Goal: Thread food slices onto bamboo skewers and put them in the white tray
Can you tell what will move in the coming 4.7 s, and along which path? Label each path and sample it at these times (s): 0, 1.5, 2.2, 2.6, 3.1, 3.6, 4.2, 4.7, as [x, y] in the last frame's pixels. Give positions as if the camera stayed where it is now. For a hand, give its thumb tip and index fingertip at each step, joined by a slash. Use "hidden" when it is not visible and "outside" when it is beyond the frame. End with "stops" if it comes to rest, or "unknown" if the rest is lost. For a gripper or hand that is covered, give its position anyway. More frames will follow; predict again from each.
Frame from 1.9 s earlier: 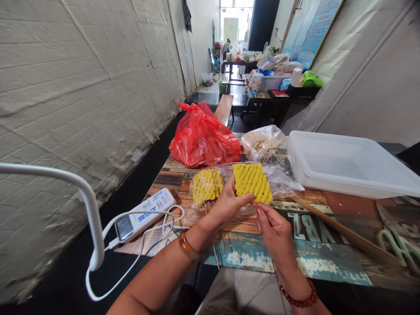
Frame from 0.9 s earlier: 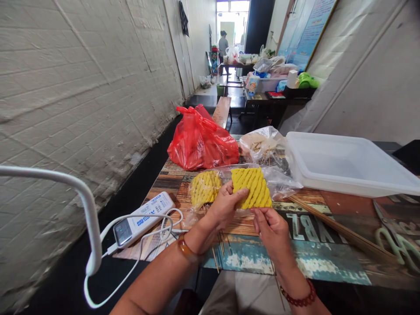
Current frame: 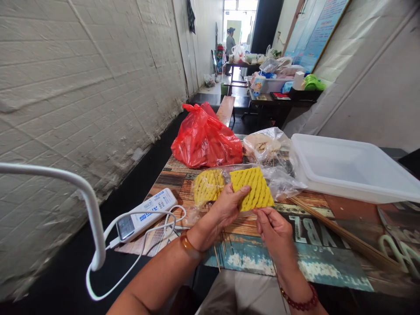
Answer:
bamboo skewer: [272, 262] [273, 261] [274, 262] [270, 248] [259, 213] stops
left hand: [254, 187]/[254, 182] [259, 195]/[257, 187] [261, 199]/[259, 191] [260, 197]/[259, 190] [256, 193]/[256, 186] [259, 196]/[259, 189] [259, 193]/[259, 191] [256, 190]/[256, 188]

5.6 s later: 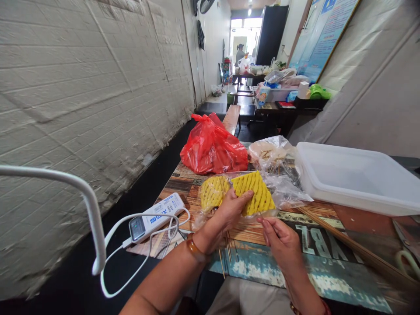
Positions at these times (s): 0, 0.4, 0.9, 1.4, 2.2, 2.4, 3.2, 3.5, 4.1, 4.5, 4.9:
scored yellow food slice: [253, 192] [255, 193] [253, 193] [254, 194] [251, 197] [251, 196] [251, 197] stops
left hand: [257, 192]/[258, 192] [258, 193]/[259, 194] [252, 189]/[253, 187] [255, 191]/[256, 187] [247, 184]/[250, 186] [247, 185]/[251, 185] [248, 187]/[250, 187] [243, 183]/[245, 182] [243, 184]/[247, 183] stops

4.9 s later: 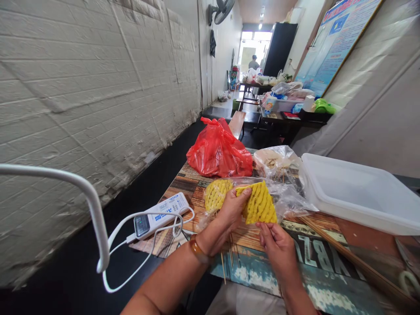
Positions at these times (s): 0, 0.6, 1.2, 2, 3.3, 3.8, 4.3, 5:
scored yellow food slice: [257, 203] [255, 202] [254, 202] [256, 201] [238, 221] [227, 205] [224, 200] [222, 200]
bamboo skewer: [261, 225] [260, 224] [260, 225] [262, 225] [256, 254] [235, 248] [230, 245] [223, 253]
left hand: [254, 190]/[255, 189] [250, 187]/[250, 185] [252, 189]/[249, 186] [254, 190]/[254, 189] [211, 196]/[211, 200] [212, 198]/[210, 203] [214, 199]/[213, 201] [216, 205]/[214, 202]
right hand: [261, 225]/[256, 230] [262, 231]/[256, 224] [260, 230]/[255, 233] [263, 227]/[258, 231] [259, 255]/[247, 252] [231, 230]/[224, 230] [223, 217]/[216, 219] [216, 246]/[209, 229]

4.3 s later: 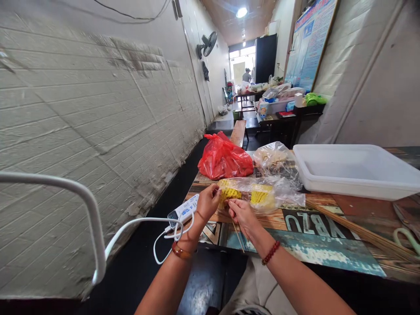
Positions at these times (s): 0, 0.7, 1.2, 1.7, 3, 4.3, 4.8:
bamboo skewer: hidden hidden hidden hidden [287, 200] [289, 203] [278, 194]
left hand: [221, 191]/[221, 193] [223, 194]/[222, 194] [253, 198]/[255, 198] unknown
right hand: [228, 201]/[225, 205] [227, 223]/[221, 213] [281, 217]/[273, 212] [312, 211]/[305, 205] [304, 216]/[301, 208] [301, 215]/[295, 205] [304, 216]/[298, 205]

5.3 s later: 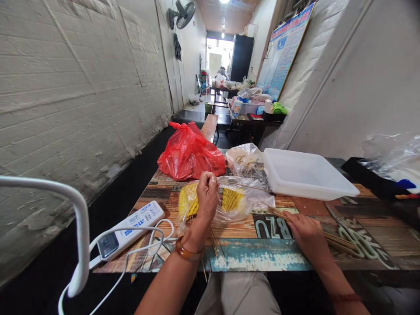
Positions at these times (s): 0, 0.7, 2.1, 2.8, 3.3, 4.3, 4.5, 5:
scored yellow food slice: [231, 199] [231, 199] [231, 199] [237, 194] [235, 193] [229, 190] [230, 187] [225, 189]
bamboo skewer: [248, 200] [260, 212] [247, 182] [258, 187] [258, 187] [265, 200] [264, 208] [249, 223]
left hand: [215, 178]/[217, 183] [233, 198]/[234, 205] [228, 203]/[225, 204] [235, 202]/[231, 197] unknown
right hand: [288, 222]/[283, 212] [286, 215]/[279, 203] [253, 192]/[248, 190] [253, 195]/[248, 195] [253, 195]/[248, 194] [263, 199]/[254, 190] [263, 214]/[256, 208] [249, 228]/[242, 228]

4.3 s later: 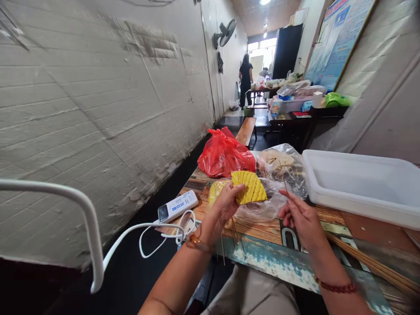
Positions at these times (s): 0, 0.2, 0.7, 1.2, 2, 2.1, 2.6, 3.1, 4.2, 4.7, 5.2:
bamboo skewer: [290, 203] [288, 211] [269, 223] [268, 225] [260, 217] [259, 216] [259, 215] [259, 215] [260, 214] stops
left hand: [248, 186]/[249, 180] [253, 184]/[252, 178] [249, 186]/[251, 183] [249, 185]/[251, 183] [250, 186]/[249, 185] [250, 186]/[249, 185] [250, 187]/[250, 185] [250, 188]/[250, 181] [254, 196]/[252, 182] [256, 199]/[254, 183] [257, 199]/[255, 185]
right hand: [287, 202]/[280, 192] [285, 217]/[279, 211] [269, 228]/[262, 227] [266, 229]/[265, 220] [262, 229]/[258, 216] [262, 230]/[258, 216] [262, 229]/[258, 216] [262, 229]/[258, 215] [264, 227]/[260, 216] stops

